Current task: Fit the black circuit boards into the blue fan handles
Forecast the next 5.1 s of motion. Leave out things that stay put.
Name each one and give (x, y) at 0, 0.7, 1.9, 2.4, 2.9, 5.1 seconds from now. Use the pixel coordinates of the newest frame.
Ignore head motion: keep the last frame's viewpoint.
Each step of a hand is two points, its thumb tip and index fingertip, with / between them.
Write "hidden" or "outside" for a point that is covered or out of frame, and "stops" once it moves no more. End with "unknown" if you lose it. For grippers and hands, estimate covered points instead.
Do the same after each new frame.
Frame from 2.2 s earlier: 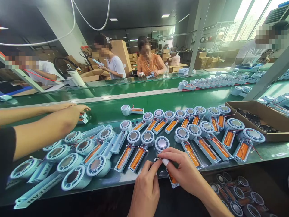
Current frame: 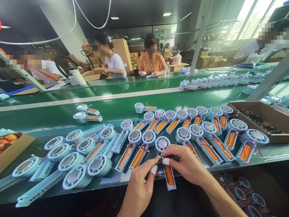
blue handheld fan with open handle: (166, 162) (165, 167) (163, 168) (164, 167) (160, 166) (159, 149)
black circuit board: (156, 163) (183, 187) (175, 187) (182, 186) (173, 175) (159, 155)
left hand: (154, 167)/(161, 159) (163, 163)/(165, 163) (157, 167)/(160, 159) (162, 168)/(160, 157) (155, 164)/(155, 155) (160, 154)/(158, 149)
right hand: (164, 159)/(160, 159) (167, 161)/(166, 161) (167, 192)/(178, 199) (174, 166)/(178, 189) (176, 178)/(168, 161) unknown

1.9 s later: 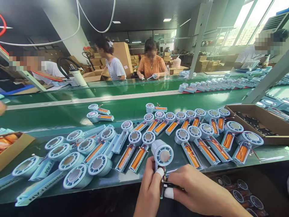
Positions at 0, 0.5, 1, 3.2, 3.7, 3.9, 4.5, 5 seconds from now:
blue handheld fan with open handle: (163, 168) (164, 167) (160, 166) (159, 150) stops
black circuit board: (174, 186) (180, 184) (172, 174) (158, 155) (158, 157) stops
black circuit board: hidden hidden hidden hidden hidden hidden (194, 165) (172, 163)
left hand: (157, 167)/(160, 159) (162, 168)/(159, 158) (155, 164)/(155, 156) (160, 154)/(158, 150) (157, 157)/(157, 150) (155, 160)/(156, 151) (187, 170)/(189, 154) (177, 165)/(171, 153)
right hand: (167, 191)/(177, 198) (173, 165)/(177, 188) (175, 178)/(168, 161) unknown

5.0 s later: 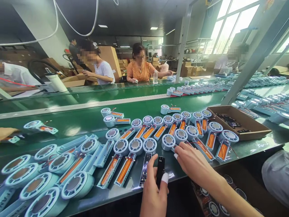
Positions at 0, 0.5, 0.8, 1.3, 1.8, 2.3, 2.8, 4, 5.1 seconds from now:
blue handheld fan with open handle: (174, 153) (175, 153) (174, 157) (177, 160) (175, 165) (174, 167) (174, 167) (172, 167) (166, 169)
black circuit board: (160, 171) (162, 179) (153, 169) (172, 162) (161, 164) (156, 166) (161, 171) (163, 170) (157, 172)
left hand: (165, 173)/(160, 159) (173, 179)/(166, 171) (156, 169)/(162, 176) (174, 160)/(174, 166) (171, 158)/(171, 163) (166, 162)/(167, 167) (164, 171)/(166, 181) (158, 172)/(166, 173) (155, 176)/(161, 169)
right hand: (179, 154)/(177, 158) (183, 160)/(182, 163) (176, 165)/(171, 159) (184, 150)/(183, 159) (179, 167)/(169, 160) (174, 167)/(168, 167) (175, 168)/(169, 171) (170, 166)/(167, 170) (169, 172)/(168, 174)

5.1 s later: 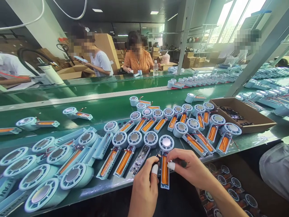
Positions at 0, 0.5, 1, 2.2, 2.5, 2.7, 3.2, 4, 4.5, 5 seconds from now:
blue handheld fan with open handle: (165, 161) (167, 164) (168, 164) (167, 164) (166, 165) (166, 165) (166, 165) (166, 165) (167, 165) (171, 173)
black circuit board: (156, 164) (157, 161) (157, 164) (151, 170) (155, 167) (156, 165) (156, 167) (156, 169) (168, 177) (188, 183)
left hand: (154, 168)/(160, 162) (161, 165)/(164, 169) (156, 167)/(156, 157) (158, 170)/(163, 162) (155, 169)/(158, 155) (153, 170)/(162, 155) (153, 171)/(156, 157) (158, 169)/(164, 161) (157, 174)/(162, 159) (172, 167)/(168, 160)
right hand: (168, 164)/(167, 166) (166, 166)/(160, 167) (170, 158)/(164, 161) (167, 160)/(161, 162) (167, 157)/(163, 156) (167, 156)/(162, 156) (167, 160)/(162, 163) (164, 160)/(160, 164) (168, 165)/(164, 159) (175, 163)/(174, 168)

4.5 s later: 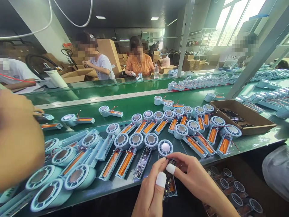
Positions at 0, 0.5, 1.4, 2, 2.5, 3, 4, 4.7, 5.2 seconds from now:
blue handheld fan with open handle: (168, 166) (172, 175) (162, 167) (166, 167) (162, 165) (163, 165) (166, 158) (169, 150) (169, 148)
black circuit board: (169, 178) (189, 184) (177, 183) (179, 180) (174, 171) (178, 175) (170, 170) (171, 156) (171, 155)
left hand: (159, 175)/(163, 161) (173, 169)/(169, 162) (158, 166)/(158, 158) (161, 168)/(160, 155) (159, 164)/(158, 156) (161, 162)/(162, 154) (164, 156)/(166, 152) (147, 169)/(146, 158) (146, 170)/(148, 159)
right hand: (169, 166)/(165, 161) (175, 165)/(175, 170) (173, 190)/(174, 188) (174, 166)/(181, 189) (173, 173)/(169, 168) (176, 179)/(172, 162) (177, 185)/(174, 156) (176, 167)/(170, 147) (175, 166)/(170, 154)

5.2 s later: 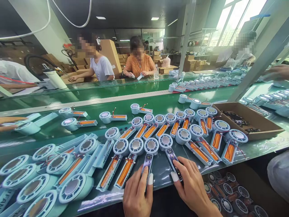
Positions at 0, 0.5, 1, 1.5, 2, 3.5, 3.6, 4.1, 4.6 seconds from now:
blue handheld fan with open handle: (148, 160) (148, 160) (148, 160) (148, 160) (148, 160) hidden (172, 103) (177, 103) (177, 103)
blue handheld fan with open handle: (171, 155) (171, 156) (172, 157) (172, 157) (172, 157) hidden (179, 102) (184, 102) (184, 102)
black circuit board: (174, 163) (174, 164) (175, 167) (175, 167) (176, 167) hidden hidden hidden (186, 105)
blue handheld fan with orange battery: (141, 109) (141, 109) (141, 109) (141, 109) (141, 109) (141, 109) (141, 109) (145, 105) (131, 107)
blue handheld fan with orange battery: (112, 117) (112, 117) (112, 117) (112, 117) (112, 117) (112, 117) (112, 117) (112, 117) (125, 111)
left hand: (147, 179)/(150, 168) (148, 178)/(148, 165) (149, 177)/(150, 164) (148, 176)/(150, 164) (148, 176)/(150, 164) (157, 172)/(158, 163) stops
right hand: (178, 175)/(173, 162) (177, 174)/(172, 159) (174, 170)/(171, 160) stops

